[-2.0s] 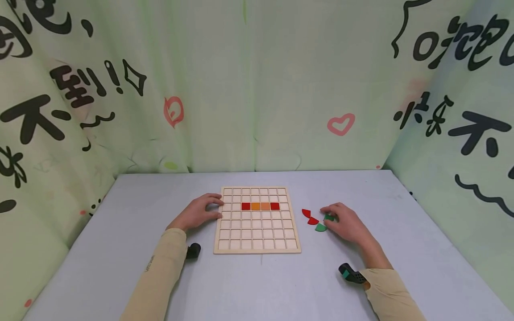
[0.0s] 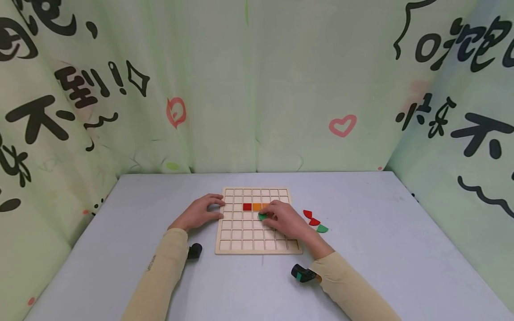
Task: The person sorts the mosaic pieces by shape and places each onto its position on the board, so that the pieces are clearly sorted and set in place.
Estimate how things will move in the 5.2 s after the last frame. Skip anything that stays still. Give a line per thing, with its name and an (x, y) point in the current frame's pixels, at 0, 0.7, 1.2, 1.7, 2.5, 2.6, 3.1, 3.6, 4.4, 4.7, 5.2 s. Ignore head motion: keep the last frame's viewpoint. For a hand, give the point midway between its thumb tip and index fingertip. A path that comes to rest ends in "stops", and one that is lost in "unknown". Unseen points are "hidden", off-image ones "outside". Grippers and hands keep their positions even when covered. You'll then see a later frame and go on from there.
green quarter-circle tile: (263, 217) (249, 215) stops
right hand: (268, 217) (253, 216) (253, 215) (254, 214) (255, 214) (255, 214) (261, 211) (279, 210) (317, 216) (323, 221) (326, 229)

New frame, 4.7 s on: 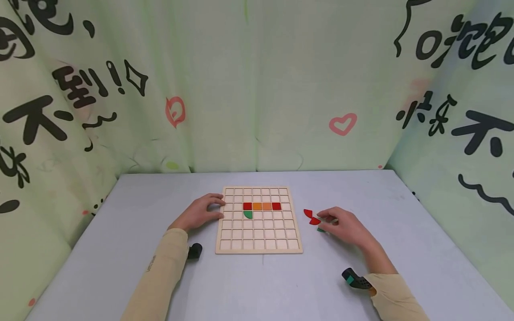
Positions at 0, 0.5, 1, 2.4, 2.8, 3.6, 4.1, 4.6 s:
green quarter-circle tile: (321, 229) (323, 229) (322, 229) (308, 226) (295, 227) (270, 222) (261, 218) (258, 214)
right hand: (323, 220) (327, 228) (327, 229) (314, 227) (301, 228) (275, 222) (266, 218) (264, 214)

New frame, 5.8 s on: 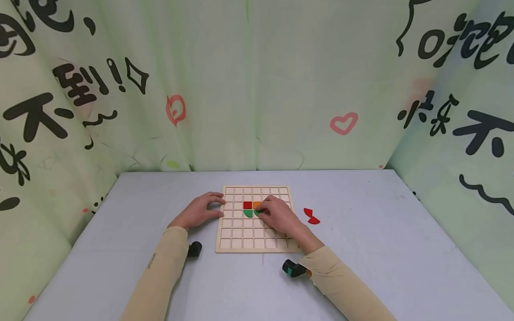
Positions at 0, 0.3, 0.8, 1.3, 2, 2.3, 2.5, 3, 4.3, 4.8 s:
right hand: (264, 212) (264, 212) (264, 212) (265, 212) (285, 206) (303, 205) (313, 205) (320, 208) (311, 213) (310, 212)

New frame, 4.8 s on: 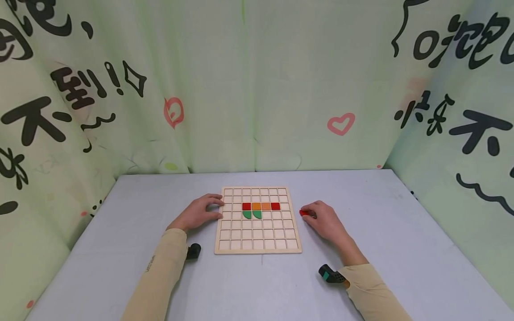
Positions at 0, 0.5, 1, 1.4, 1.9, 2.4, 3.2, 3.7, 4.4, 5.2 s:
red quarter-circle tile: (304, 212) (302, 210) (290, 214) (281, 218) (275, 218) (271, 216) stops
right hand: (309, 213) (306, 210) (295, 214) (286, 219) (279, 219) (275, 217) (272, 214) (273, 213) (273, 213) (278, 209)

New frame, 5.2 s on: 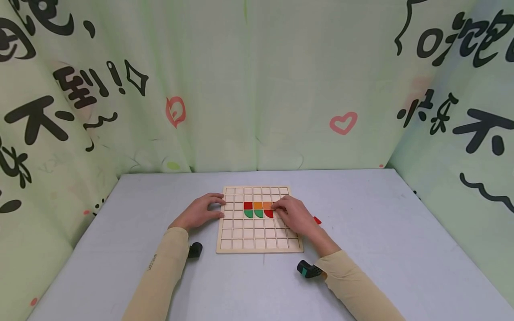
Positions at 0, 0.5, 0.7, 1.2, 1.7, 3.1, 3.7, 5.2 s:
red quarter-circle tile: (317, 220) (317, 220) (317, 220) (317, 220) (314, 222) (308, 219) (292, 214) (278, 213)
right hand: (280, 208) (293, 207) (302, 208) (321, 218) (319, 222) (313, 220) (297, 215) (284, 213)

